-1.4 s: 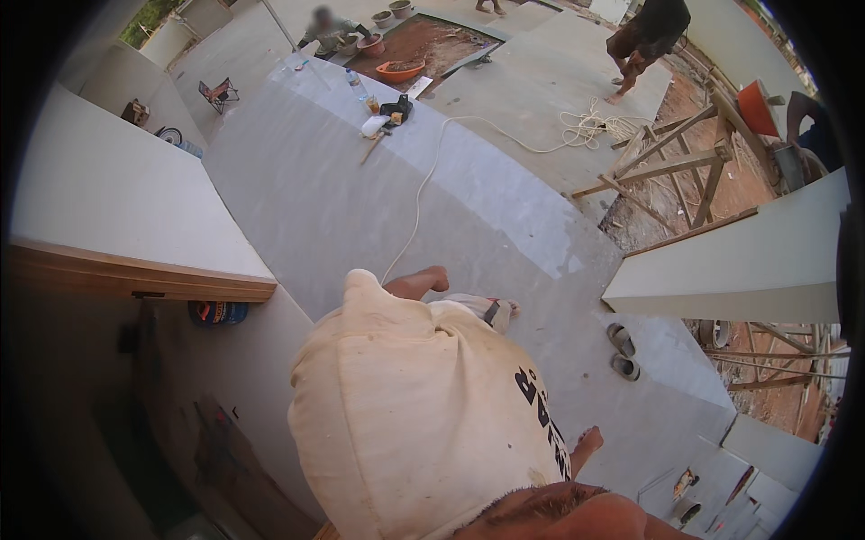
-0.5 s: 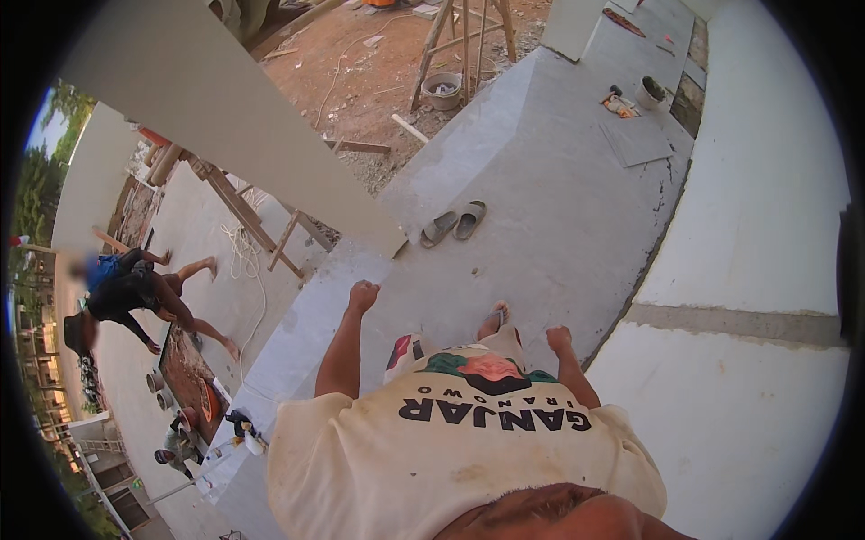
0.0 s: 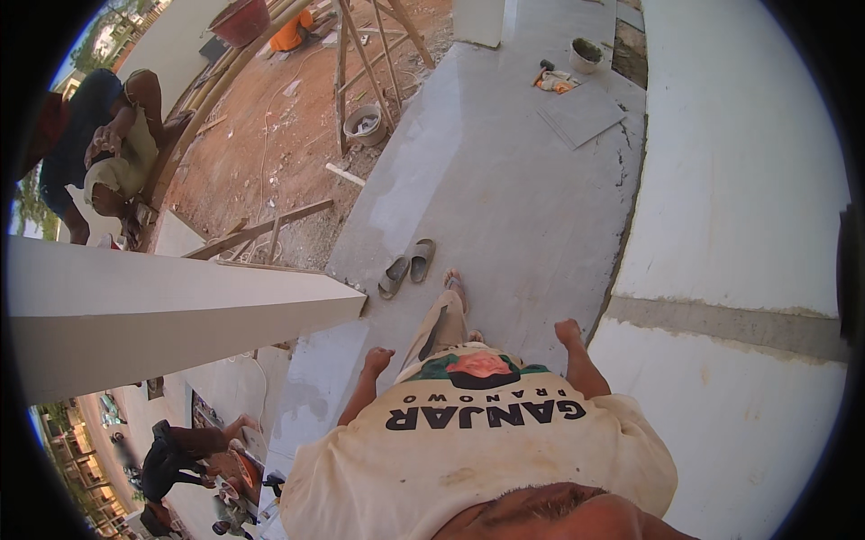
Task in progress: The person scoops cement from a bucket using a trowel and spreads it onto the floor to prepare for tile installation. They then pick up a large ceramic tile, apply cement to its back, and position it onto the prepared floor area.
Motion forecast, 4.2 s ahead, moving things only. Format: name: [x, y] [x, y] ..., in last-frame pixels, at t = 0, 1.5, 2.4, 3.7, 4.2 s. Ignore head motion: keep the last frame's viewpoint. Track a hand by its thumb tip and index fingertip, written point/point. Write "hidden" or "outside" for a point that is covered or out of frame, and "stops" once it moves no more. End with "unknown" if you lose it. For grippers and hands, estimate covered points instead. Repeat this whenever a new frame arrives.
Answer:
left hand: [393, 352]/[388, 358] [479, 87]/[469, 96] [518, 22]/[512, 27] outside outside
right hand: [560, 330]/[561, 333] [589, 84]/[589, 90] [604, 68]/[604, 72] [613, 27]/[614, 28] [614, 3]/[616, 5]

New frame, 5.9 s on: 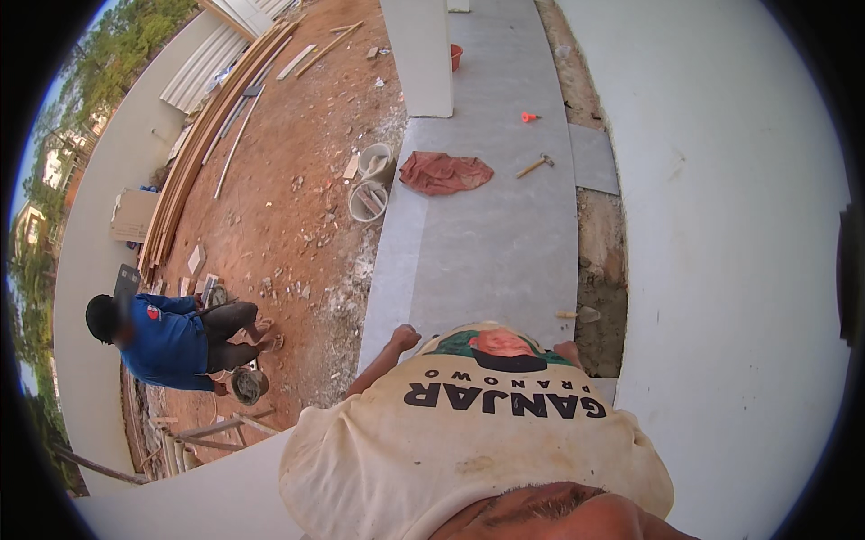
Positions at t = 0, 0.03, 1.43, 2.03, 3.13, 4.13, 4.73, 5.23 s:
wooden-handled metal trowel: [582, 315] [582, 315] [582, 315] [582, 315] [584, 313] [599, 306] [588, 317] [582, 291]
round cement bucket with wire handle: [249, 385] [249, 385] [249, 385] [249, 385] [249, 385] [472, 255] [559, 263] [566, 277]
left hand: [420, 336]/[415, 338] [419, 338]/[414, 340] [416, 346]/[410, 347] [422, 337]/[415, 332] [381, 287]/[373, 296] [456, 239]/[456, 251] [567, 243]/[558, 248] [572, 256]/[564, 259]
right hand: [559, 356]/[561, 356] [557, 356]/[558, 357] [554, 363]/[556, 363] [549, 394]/[553, 395] [577, 318]/[585, 325] [589, 312]/[591, 315] [575, 330]/[577, 332] [579, 314]/[585, 309]

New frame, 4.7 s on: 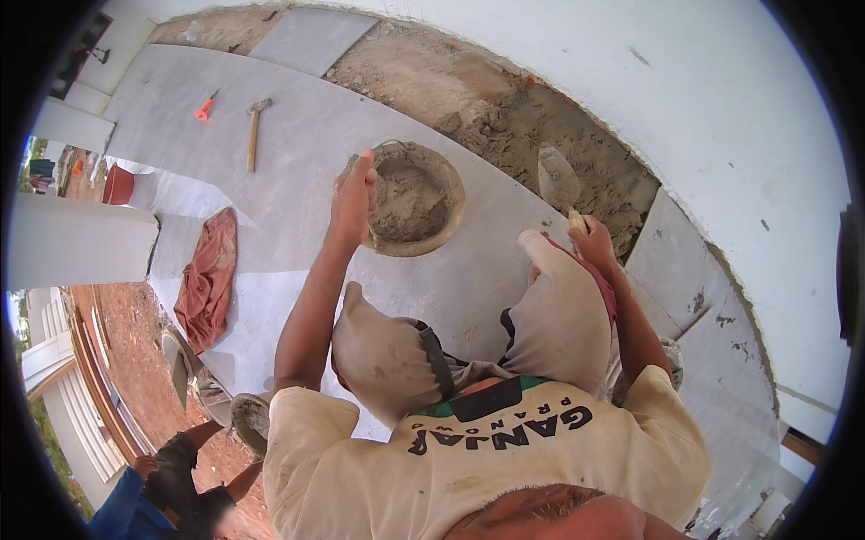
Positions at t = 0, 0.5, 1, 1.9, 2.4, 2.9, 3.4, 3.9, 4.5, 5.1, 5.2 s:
wooden-handled metal trowel: [562, 189] [503, 168] [477, 187] [502, 213] [630, 237] [623, 242] [629, 249] [632, 258] [629, 272] [626, 213] [628, 216]
round cement bucket with wire handle: [407, 198] [449, 196] [448, 205] [446, 202] [438, 206] [433, 210] [432, 212] [429, 211] stops
left hand: [365, 154]/[368, 183] [412, 152]/[408, 176] [391, 205]/[395, 219] [390, 202]/[397, 216] [384, 204]/[391, 221] [373, 179]/[383, 195] stops
right hand: [571, 228]/[574, 226] [547, 205]/[542, 185] [512, 220]/[507, 200] [523, 231]/[518, 218] [623, 254]/[632, 237] [622, 279]/[631, 276] [624, 273]/[626, 281] [625, 278]/[622, 288] [623, 291]/[615, 299] [620, 222]/[610, 228] [621, 233]/[614, 243]

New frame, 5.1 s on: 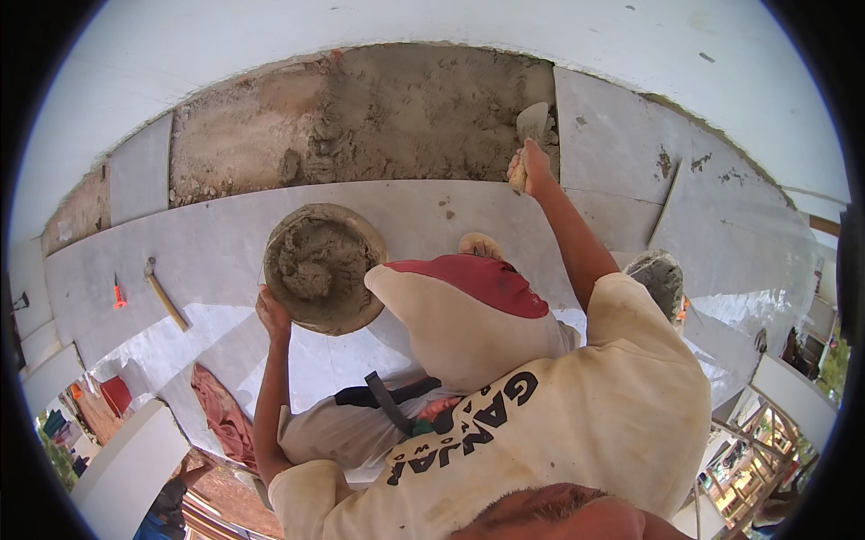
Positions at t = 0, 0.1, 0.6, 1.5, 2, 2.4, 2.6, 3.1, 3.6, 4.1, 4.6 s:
wooden-handled metal trowel: [530, 134] [534, 138] [542, 140] [538, 133] [546, 132] [549, 180] [537, 174] [469, 166] [472, 152] [467, 159] [463, 164]
right hand: [530, 141]/[523, 154] [538, 154]/[536, 167] [561, 167]/[572, 158] [534, 141]/[526, 154] [547, 145]/[547, 159] [558, 199]/[551, 212] [545, 194]/[536, 208] [488, 184]/[498, 198] [506, 173]/[509, 152] [508, 180]/[509, 159] [504, 185]/[507, 163]

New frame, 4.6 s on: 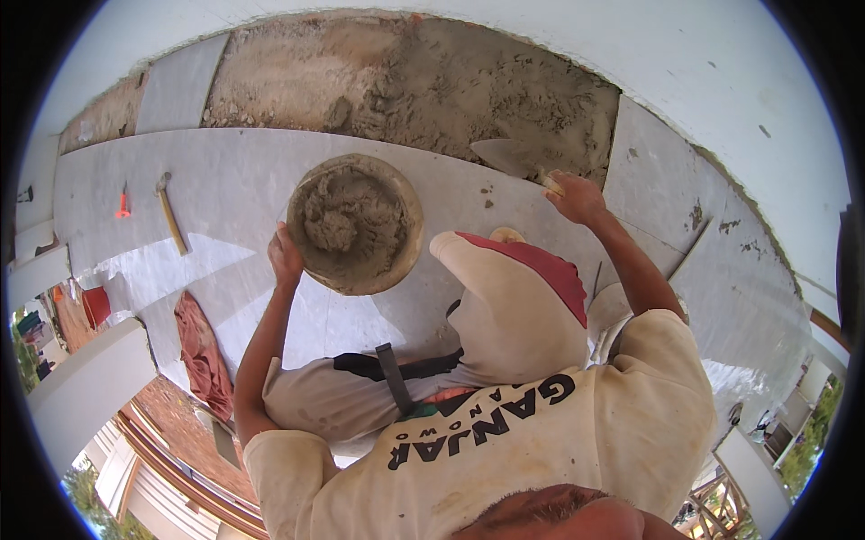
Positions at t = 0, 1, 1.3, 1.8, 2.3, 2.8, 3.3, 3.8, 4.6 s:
wooden-handled metal trowel: [514, 159] [603, 135] [587, 131] [451, 138] [387, 176] [416, 212] [422, 191] [420, 190] [416, 231]
round cement bucket with wire handle: [354, 224] [347, 226] [346, 223] [380, 206] stops
left hand: [280, 221]/[293, 227] [278, 239]/[293, 255] [277, 231]/[292, 239] [300, 190]/[316, 201] [322, 165]/[329, 178] [315, 167]/[327, 180] [317, 168]/[330, 182] [312, 171]/[327, 186] [309, 175]/[327, 180]
right hand: [548, 190]/[556, 171] [604, 150]/[599, 163] [585, 137]/[574, 149] [520, 172]/[519, 144] [440, 189]/[423, 172] [441, 229]/[438, 206] [476, 213]/[459, 195] [481, 217]/[464, 196] [448, 250]/[445, 229]

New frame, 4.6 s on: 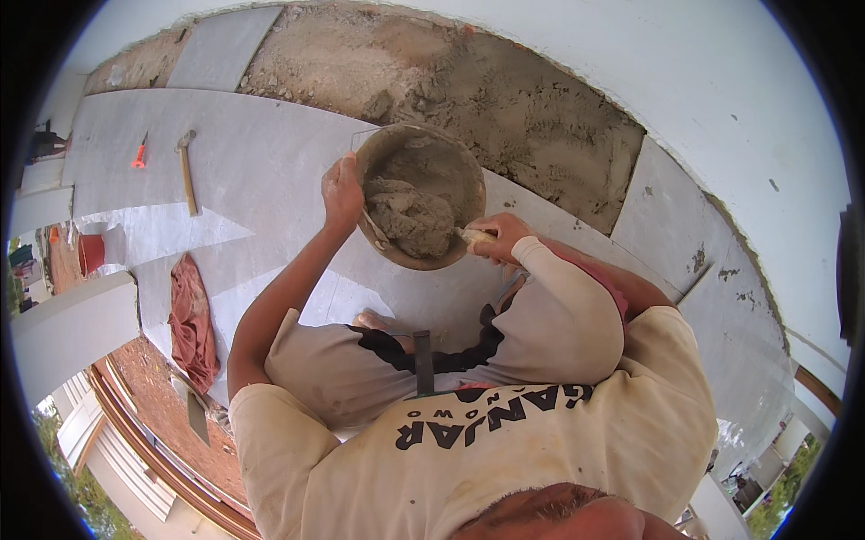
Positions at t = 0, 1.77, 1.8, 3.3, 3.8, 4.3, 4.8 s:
wooden-handled metal trowel: [443, 228] [602, 129] [602, 129] [618, 150] [617, 165] [614, 157] [614, 181]
round cement bucket with wire handle: [419, 197] [382, 209] [380, 208] [378, 209] [383, 207] [372, 211] [379, 209]
left hand: [351, 153]/[365, 163] [312, 184]/[328, 196] [312, 185]/[327, 198] [305, 186]/[319, 197] [314, 182]/[327, 192] [303, 187]/[316, 195] [311, 183]/[327, 189]
right hand: [473, 251]/[470, 232] [604, 151]/[612, 156] [603, 151]/[611, 157] [601, 177]/[602, 177] [606, 172]/[601, 179] [602, 165]/[595, 170] [606, 191]/[599, 201]

